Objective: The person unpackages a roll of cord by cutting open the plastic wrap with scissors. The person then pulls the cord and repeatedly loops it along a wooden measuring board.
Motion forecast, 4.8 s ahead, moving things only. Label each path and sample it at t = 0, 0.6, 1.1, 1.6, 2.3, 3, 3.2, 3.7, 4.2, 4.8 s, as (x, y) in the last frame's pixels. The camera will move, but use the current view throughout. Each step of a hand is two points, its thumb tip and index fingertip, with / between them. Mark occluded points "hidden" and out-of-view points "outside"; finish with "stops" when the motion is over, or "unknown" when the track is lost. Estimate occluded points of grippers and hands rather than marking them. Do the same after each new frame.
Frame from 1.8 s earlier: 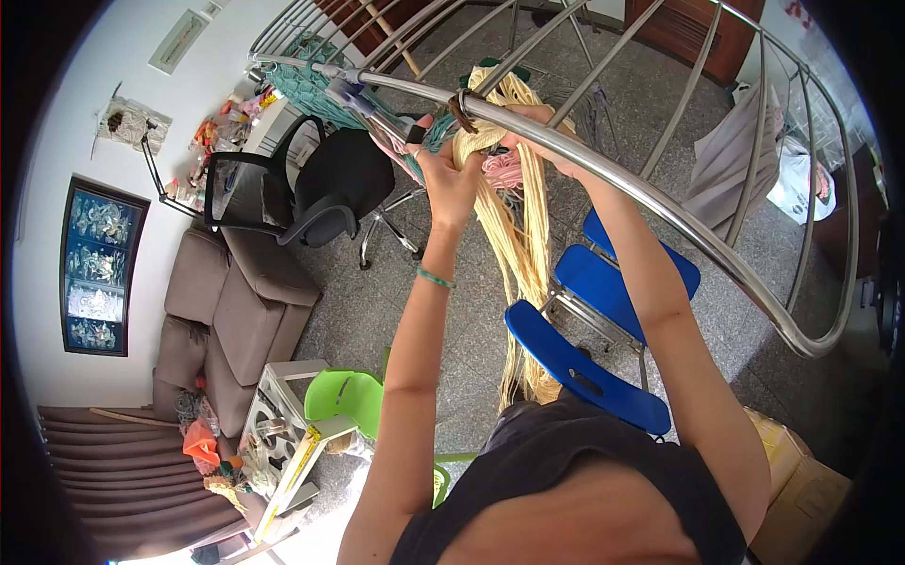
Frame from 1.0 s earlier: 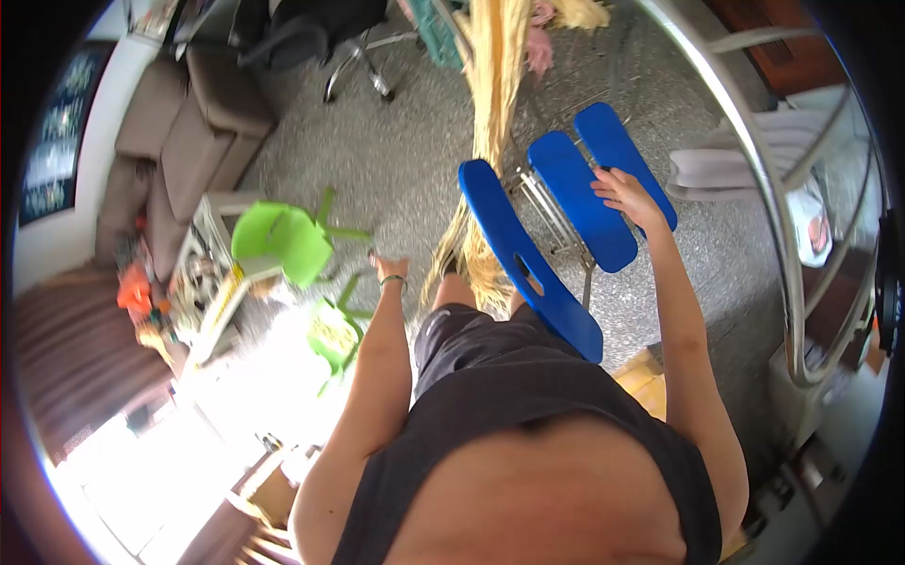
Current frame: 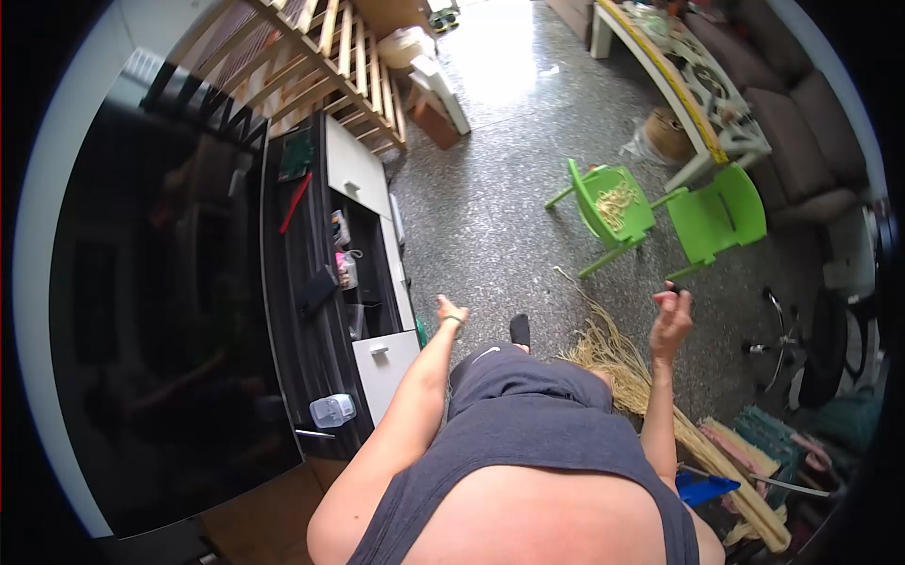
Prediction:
large roll of cream cord: (406, 48) (406, 48) (406, 48) (406, 48) (406, 48) (406, 48) (399, 48) (401, 48) (418, 37) (531, 24)
clear plastic wrap: (406, 49) (406, 49) (406, 49) (406, 49) (406, 49) (406, 49) (400, 50) (404, 50) (423, 39) (534, 30)
left hand: (466, 308)/(436, 293) (437, 309)/(414, 310) (449, 128)/(441, 129) (454, 77)/(447, 74) (451, 27)/(437, 44) (459, 34)/(448, 47) (459, 34)/(449, 47) (462, 30)/(450, 44) (462, 19)/(453, 29) (436, 39)/(431, 45)
right hand: (672, 295)/(665, 294) (544, 132)/(544, 136) (570, 89)/(576, 88) (583, 74)/(586, 78) outside (394, 38)/(393, 39) (391, 35)/(391, 36) (403, 31)/(403, 32) (421, 20)/(422, 21) (524, 12)/(527, 14)

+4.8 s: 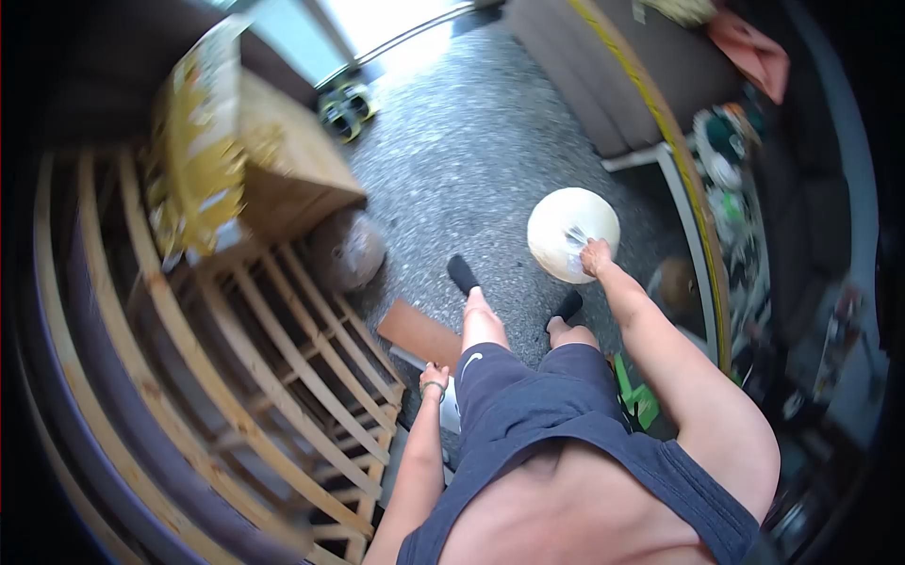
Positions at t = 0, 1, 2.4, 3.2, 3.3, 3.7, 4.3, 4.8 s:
large roll of cream cord: (573, 234) (634, 287) (623, 241) (624, 232) stops
clear plastic wrap: (574, 242) (640, 289) (627, 246) (634, 241) stops
left hand: (446, 367)/(435, 364) (556, 358)/(543, 350) (599, 242)/(595, 228) (628, 261)/(628, 260) (633, 257)/(634, 253) (636, 253)/(635, 247) (637, 249)/(635, 244) (645, 254)/(642, 251)
right hand: (587, 264)/(589, 262) (656, 302)/(654, 299) (635, 242)/(649, 243) (656, 254)/(654, 250) (666, 260)/(661, 254) (671, 261)/(664, 255) (642, 256)/(646, 258) (646, 261)/(650, 263)

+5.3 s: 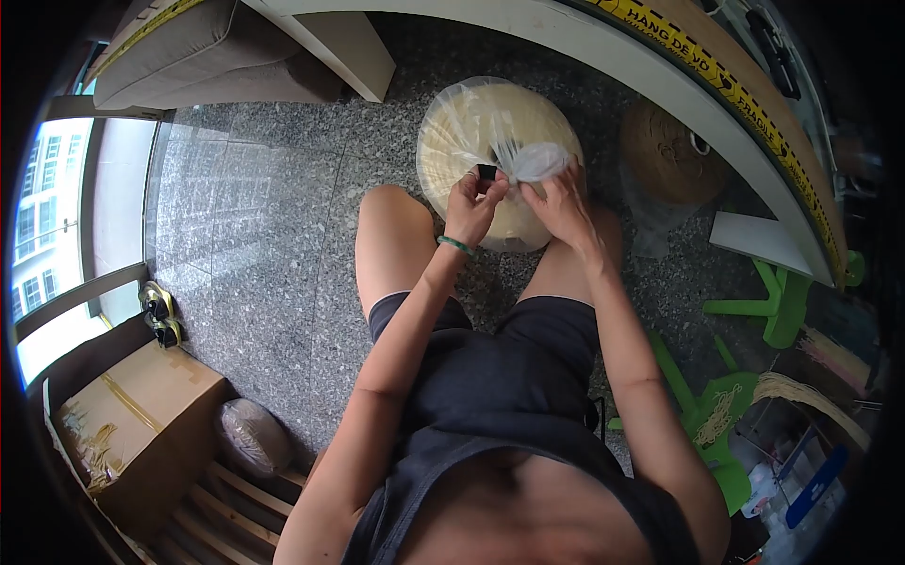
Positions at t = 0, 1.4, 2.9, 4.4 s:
left hand: (504, 182)/(501, 179) (492, 157)/(500, 164) (531, 195)/(505, 172) (492, 207)/(489, 200)
right hand: (532, 184)/(532, 166) (521, 172)/(530, 171) (569, 172)/(574, 149) (712, 140)/(715, 139)

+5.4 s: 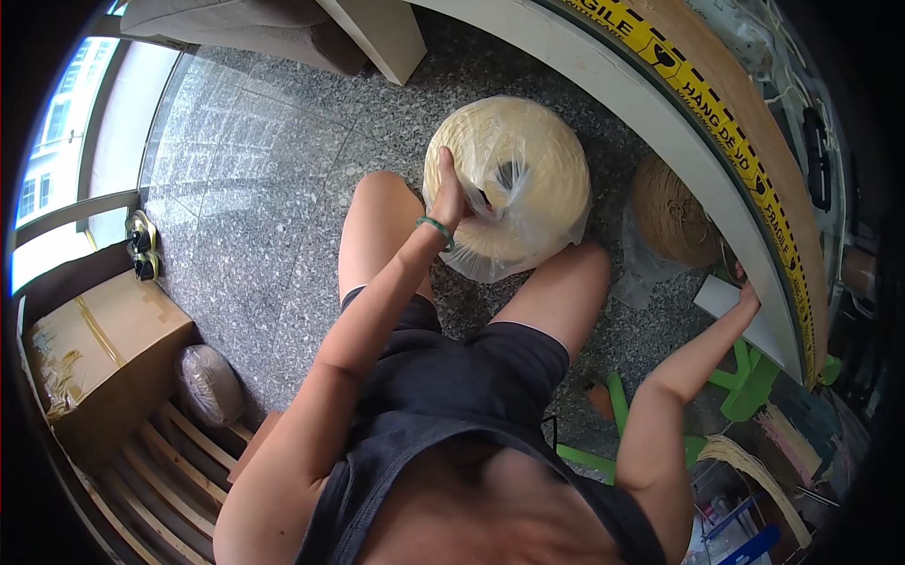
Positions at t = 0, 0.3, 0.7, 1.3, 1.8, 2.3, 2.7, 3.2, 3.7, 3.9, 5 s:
clear plastic wrap: (506, 195) (508, 193) (503, 193) (501, 180) (501, 171) (500, 181) (509, 184) (503, 180) (509, 193) (511, 190) (515, 185)
large bronze-handled scissors: hidden hidden (708, 265) (624, 272) (517, 281) (563, 288) (679, 281) (573, 180) stops
left hand: (445, 147)/(490, 171) (505, 216)/(488, 207) (494, 214)/(487, 202) (487, 187)/(476, 185) (483, 179)/(480, 177) (483, 178)/(493, 180) (493, 206)/(489, 193) (498, 214)/(496, 212) (490, 224)/(495, 196) (495, 218)/(495, 181) (512, 212)/(496, 180)
right hand: (737, 248)/(737, 250) (743, 256)/(742, 258) (709, 289)/(706, 288) (658, 304)/(585, 291) (570, 318)/(489, 326) (619, 333)/(530, 332) (669, 284)/(650, 292) (517, 208)/(535, 213) (528, 224)/(539, 223) (533, 225)/(544, 224) (520, 211)/(529, 199)

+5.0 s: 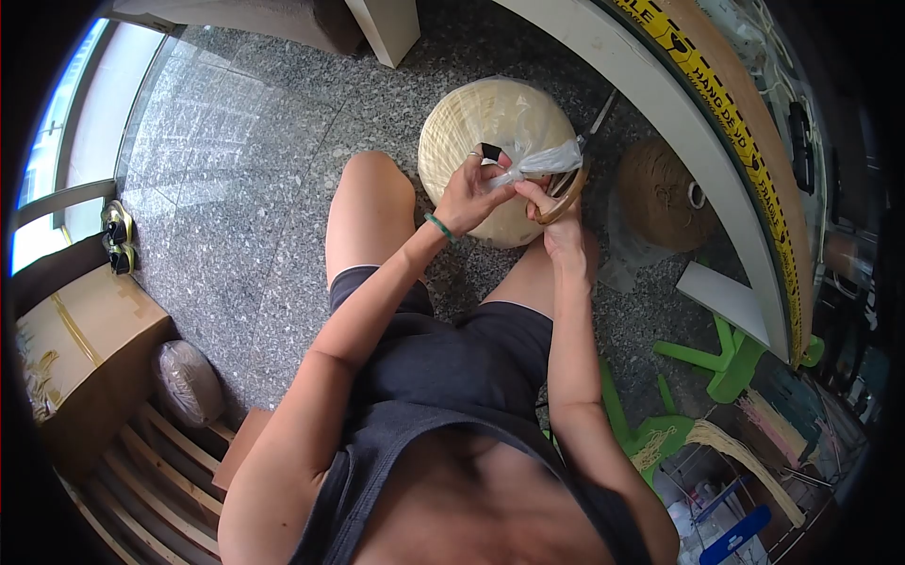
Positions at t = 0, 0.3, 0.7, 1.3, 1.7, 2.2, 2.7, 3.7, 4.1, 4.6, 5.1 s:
clear plastic wrap: (518, 161) (513, 159) (514, 152) (512, 153) (511, 157) (501, 154) (494, 145) (503, 139) (503, 140) (485, 157) (515, 162)
large bronze-handled scissors: (580, 155) (588, 165) (596, 160) (598, 151) (597, 164) (587, 188) (515, 252) (510, 221) (518, 227) (533, 234) (685, 281)
left hand: (514, 187)/(497, 157) (505, 187)/(497, 165) (505, 184)/(514, 180) (519, 180)/(519, 181) (512, 192)/(500, 188) (499, 178)/(482, 177) (481, 162)/(460, 163) (489, 156)/(474, 157) (487, 158)/(479, 158) (451, 160)/(457, 174) (493, 182)/(482, 155)
right hand: (523, 186)/(531, 174) (530, 184)/(548, 184) (539, 183)/(555, 181) (541, 177)/(552, 172) (541, 194)/(553, 187) (534, 226)/(553, 226) (579, 273)/(488, 303) (543, 244)/(498, 262) (549, 248)/(517, 274) (575, 269)/(523, 282) (709, 293)/(664, 291)

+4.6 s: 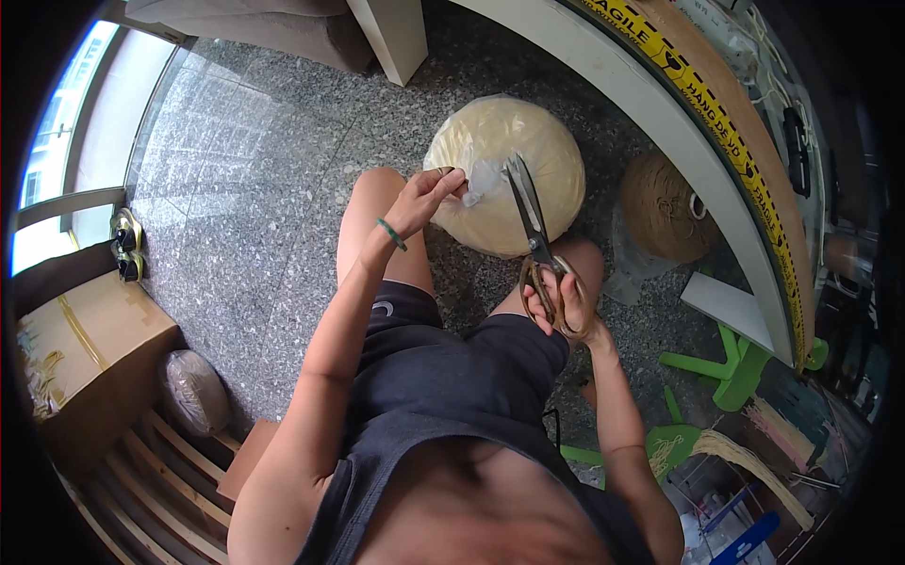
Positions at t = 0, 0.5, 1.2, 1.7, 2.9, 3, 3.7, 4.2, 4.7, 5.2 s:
clear plastic wrap: (493, 174) (522, 178) (513, 184) (514, 183) (502, 171) (506, 180) (529, 187) (512, 140) (499, 165) (531, 180)
large bronze-handled scissors: (540, 247) (687, 289) (702, 210) hidden hidden hidden hidden hidden hidden hidden
left hand: (462, 177)/(467, 191) (502, 197)/(491, 172) (489, 198)/(485, 193) (489, 216)/(485, 200) (480, 246)/(462, 235) (489, 232)/(481, 223) (496, 257)/(503, 244) (450, 158)/(455, 149) (515, 261)/(514, 245) (535, 244)/(542, 231)
right hand: (581, 279)/(531, 294) (711, 300)/(667, 301) (735, 222)/(721, 215) (657, 173)/(657, 160) (525, 170)/(535, 181) (502, 223)/(511, 226) (565, 261)/(575, 219) (570, 208)/(577, 169) (538, 268)/(543, 260) (582, 230)/(605, 205)

